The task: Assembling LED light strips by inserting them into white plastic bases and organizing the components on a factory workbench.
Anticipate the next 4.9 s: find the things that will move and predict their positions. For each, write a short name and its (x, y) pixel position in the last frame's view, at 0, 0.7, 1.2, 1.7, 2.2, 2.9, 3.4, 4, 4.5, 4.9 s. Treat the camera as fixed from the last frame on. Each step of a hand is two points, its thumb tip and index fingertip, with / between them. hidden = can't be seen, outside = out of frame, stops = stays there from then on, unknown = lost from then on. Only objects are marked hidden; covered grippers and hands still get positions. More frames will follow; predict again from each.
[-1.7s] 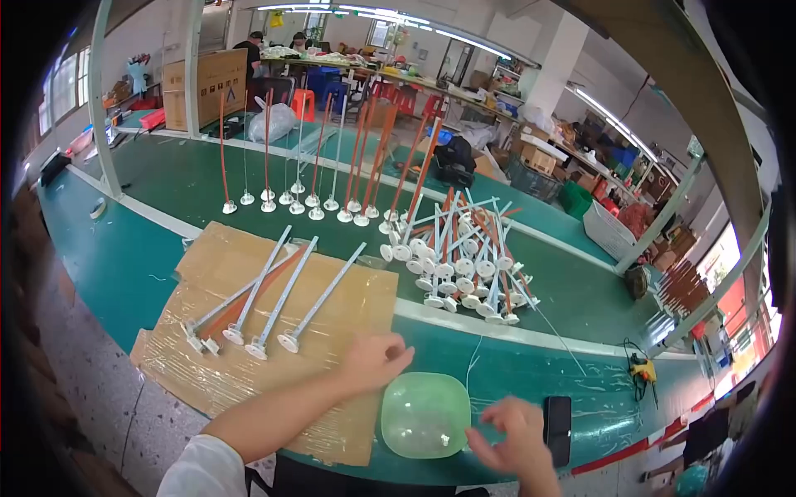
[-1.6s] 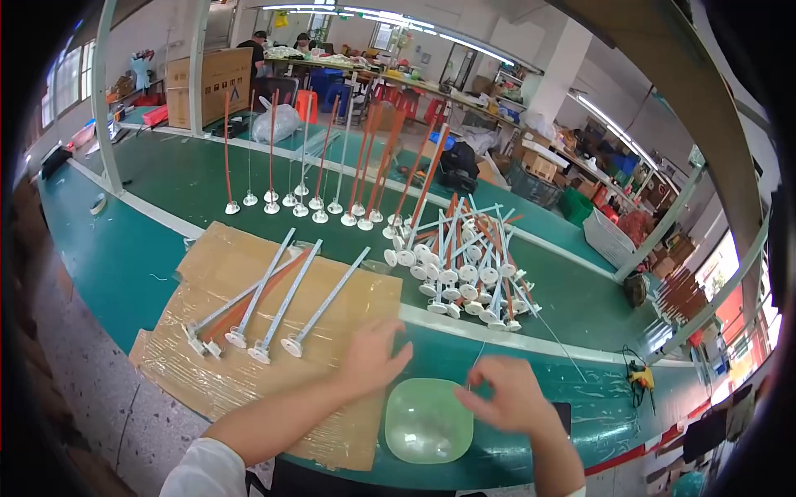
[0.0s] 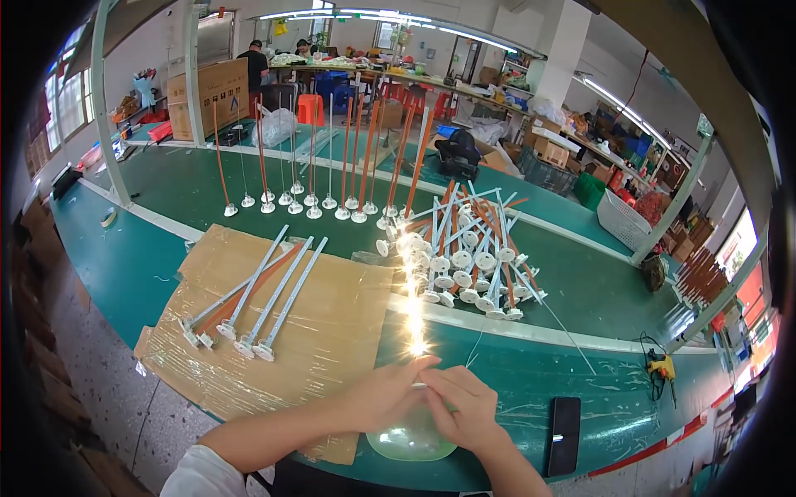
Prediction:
white LED strip with round base: (414, 304) (382, 297) (374, 305) (384, 311) (385, 312) (375, 313) (371, 312) (395, 326) (388, 317) (388, 323)
left hand: (424, 394)/(436, 356) (418, 385)/(433, 355) (419, 393)/(430, 371) (425, 389)/(431, 373) (426, 393)/(432, 375) (418, 385)/(424, 367) (421, 388)/(424, 368) (428, 401)/(427, 389) (424, 388)/(421, 380) (423, 390)/(424, 379)
right hand: (436, 390)/(430, 378) (426, 392)/(439, 377) (423, 409)/(435, 397) (414, 443)/(405, 433) (415, 444)/(409, 435) (414, 427)/(412, 419) (422, 413)/(415, 399) (417, 413)/(427, 399) (427, 401)/(429, 387) (433, 397)/(435, 386)

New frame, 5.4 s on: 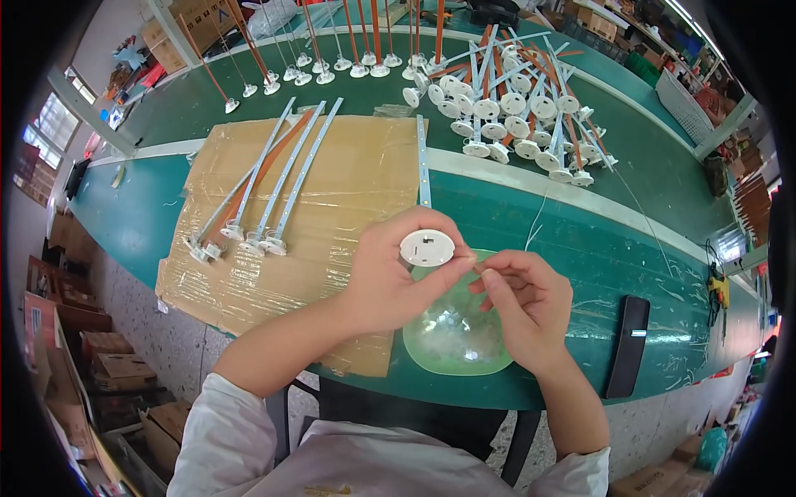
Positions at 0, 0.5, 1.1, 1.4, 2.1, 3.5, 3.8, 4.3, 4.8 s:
white LED strip with round base: (424, 181) (364, 188) (364, 201) (387, 160) hidden (332, 203) stops
open empty cardboard box: hidden hidden hidden hidden (287, 289) (287, 289) (286, 296) (285, 307) (290, 309)
left hand: (464, 264)/(460, 243) (469, 282)/(487, 202) (489, 284)/(511, 230) (505, 278)/(523, 220) (460, 258)/(455, 240) (306, 278)/(306, 270) (334, 279)/(335, 275) (302, 318)/(302, 319) (300, 328)/(298, 321)
right hand: (491, 274)/(491, 261) (516, 282)/(514, 277) (517, 278)/(518, 266) (530, 269)/(531, 247) (562, 231)/(560, 216) (570, 373)/(580, 362) (564, 378)/(587, 367) (569, 370)/(579, 364) (568, 372)/(584, 364)

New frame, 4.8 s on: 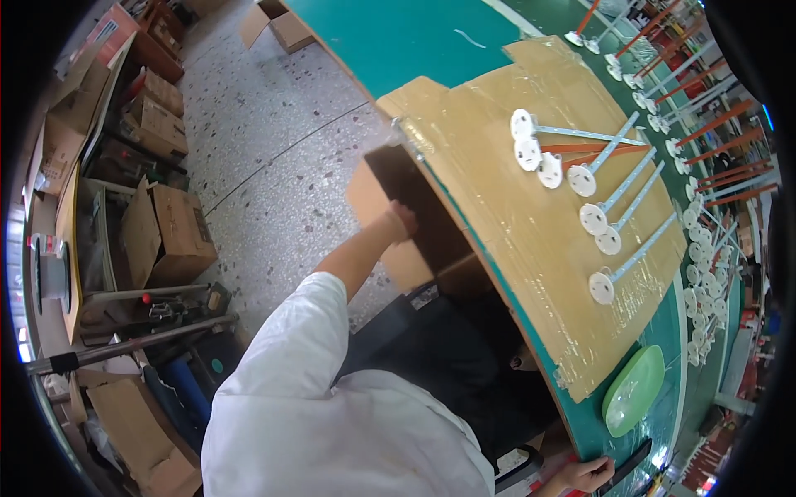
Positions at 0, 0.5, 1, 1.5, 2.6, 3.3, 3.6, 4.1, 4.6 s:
open empty cardboard box: (413, 220) (394, 227) (399, 221) (393, 220) (378, 256) (368, 261) (375, 263) stops
left hand: (402, 243)/(404, 234) (454, 293)/(457, 278) (470, 270)/(472, 253) (393, 272)/(391, 265) (328, 306)/(327, 301) (273, 280)/(275, 276) (282, 298)/(279, 293) (404, 213)/(380, 210) (674, 354)/(667, 350)
right hand: (611, 458)/(610, 459) (608, 468)/(610, 465) (606, 472)/(608, 468) (605, 470)/(606, 467) (604, 455)/(605, 455) (590, 457)/(591, 458) (590, 458)/(590, 459) (589, 454)/(591, 467) (635, 459)/(633, 474)

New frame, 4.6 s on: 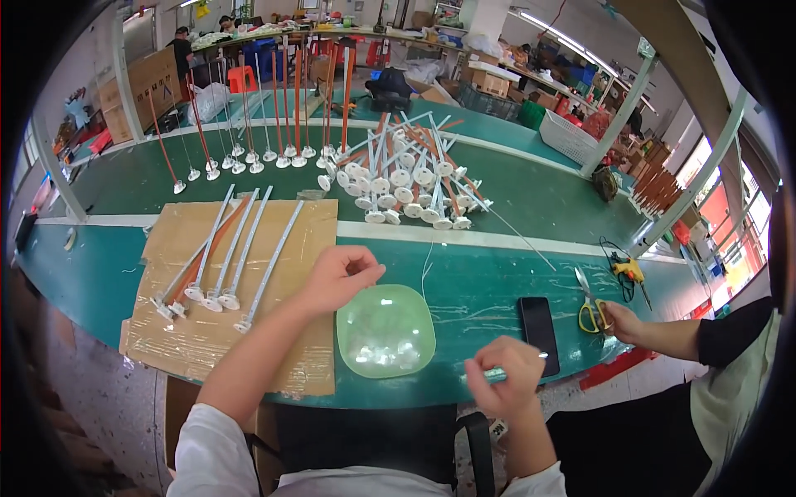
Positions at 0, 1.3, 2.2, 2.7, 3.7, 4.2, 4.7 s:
white LED strip with round base: hidden (357, 193) (333, 223) (359, 235) (341, 215) (341, 208) (366, 199)
left hand: (388, 270)/(378, 276) (381, 304)/(395, 274) (367, 275)/(370, 261) (387, 295)/(390, 277) (373, 272)/(359, 272) (382, 280)/(375, 267) (385, 301)/(392, 260)
right hand: (472, 356)/(487, 365) (387, 304)/(380, 294) (439, 262)/(440, 253) (401, 295)/(401, 262) (419, 285)/(417, 276) (377, 356)/(361, 323) (404, 297)/(414, 291)

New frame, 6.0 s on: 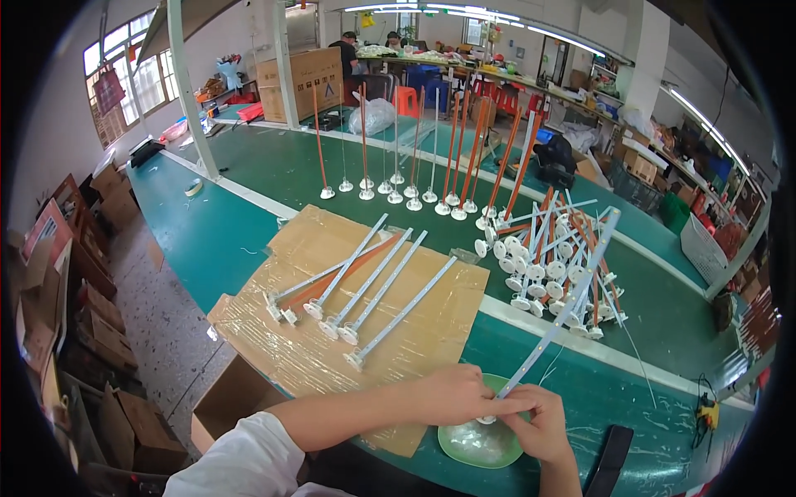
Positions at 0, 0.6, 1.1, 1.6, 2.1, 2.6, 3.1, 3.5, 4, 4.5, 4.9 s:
white LED strip with round base: (562, 317) (495, 300) (497, 305) (491, 305) (494, 307) (491, 318) (497, 328) (452, 337) (446, 333) (449, 327) (481, 294)
left hand: (481, 407)/(531, 402) (503, 392)/(514, 377) (506, 400)/(515, 386) (506, 395)/(514, 376) (506, 392)/(511, 374) (498, 389)/(504, 376) (496, 395)/(491, 378) (448, 409)/(443, 396) (449, 402)/(445, 387) (448, 390)/(446, 378) (528, 354)/(529, 328)
right hand: (507, 413)/(505, 407) (518, 394)/(529, 398) (478, 436)/(477, 426) (495, 414)/(495, 406) (508, 400)/(514, 395) (502, 400)/(508, 389) (519, 399)/(514, 388) (510, 397)/(517, 388) (499, 406)/(501, 400) (498, 398)/(497, 395) (535, 389)/(543, 381)

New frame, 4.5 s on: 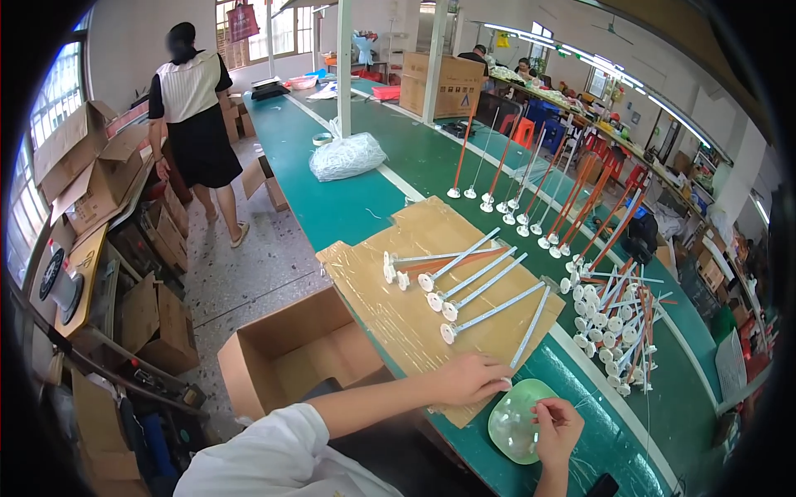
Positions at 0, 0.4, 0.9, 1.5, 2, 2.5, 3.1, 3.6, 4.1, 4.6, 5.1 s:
white LED strip with round base: (529, 334) (564, 315) (563, 310) (556, 333) (557, 342) (553, 339) (561, 344) (565, 324) (560, 331) (563, 336) (568, 337)
left hand: (507, 385)/(508, 375) (581, 372)/(588, 354) (556, 398)/(580, 381) (551, 391)/(577, 371) (550, 401)/(582, 380) (552, 395)/(579, 375) (556, 390)/(579, 372) (558, 378)/(582, 358) (558, 382)/(579, 362) (558, 384)/(578, 367) (555, 391)/(579, 364)
right hand: (539, 407)/(540, 404) (571, 408)/(579, 404) (559, 413)/(562, 412) (557, 407)/(561, 404) (563, 406)/(567, 404) (561, 406)/(564, 398) (555, 404)/(561, 398) (521, 421)/(530, 408) (516, 434)/(525, 419) (533, 422)/(536, 416) (559, 406)/(560, 404)

